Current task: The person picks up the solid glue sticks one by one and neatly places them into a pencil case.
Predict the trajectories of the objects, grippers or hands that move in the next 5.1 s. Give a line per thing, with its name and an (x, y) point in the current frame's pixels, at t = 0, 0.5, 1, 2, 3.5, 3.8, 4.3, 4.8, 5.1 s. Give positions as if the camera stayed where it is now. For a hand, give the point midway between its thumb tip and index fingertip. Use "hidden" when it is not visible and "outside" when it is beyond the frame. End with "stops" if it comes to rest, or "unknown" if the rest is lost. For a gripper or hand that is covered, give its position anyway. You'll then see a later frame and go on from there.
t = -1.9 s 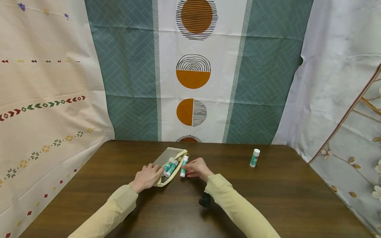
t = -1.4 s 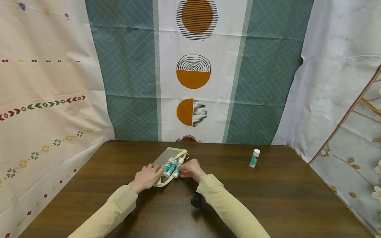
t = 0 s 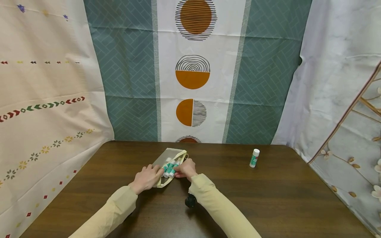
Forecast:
right hand: (173, 168) (170, 169) (171, 169) (187, 164) (245, 143) (252, 143) (258, 145) (257, 150) (256, 151)

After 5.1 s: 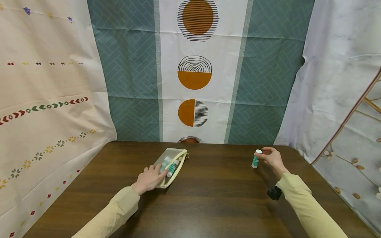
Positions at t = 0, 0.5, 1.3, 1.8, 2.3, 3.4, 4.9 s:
green and white glue stick: (256, 159) (256, 159) (253, 159) (245, 160) (231, 160) (203, 163) (183, 167)
right hand: (258, 151) (257, 155) (253, 156) (246, 156) (232, 156) (204, 159) (182, 163)

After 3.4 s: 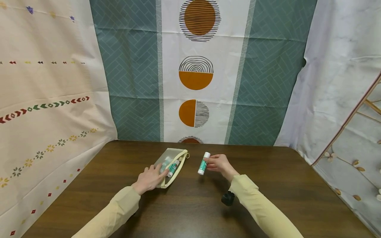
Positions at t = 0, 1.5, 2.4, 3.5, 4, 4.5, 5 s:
green and white glue stick: (204, 163) (183, 167) (177, 168) (172, 170) stops
right hand: (204, 160) (183, 163) (177, 165) (173, 167) (172, 167) (176, 167) (191, 161)

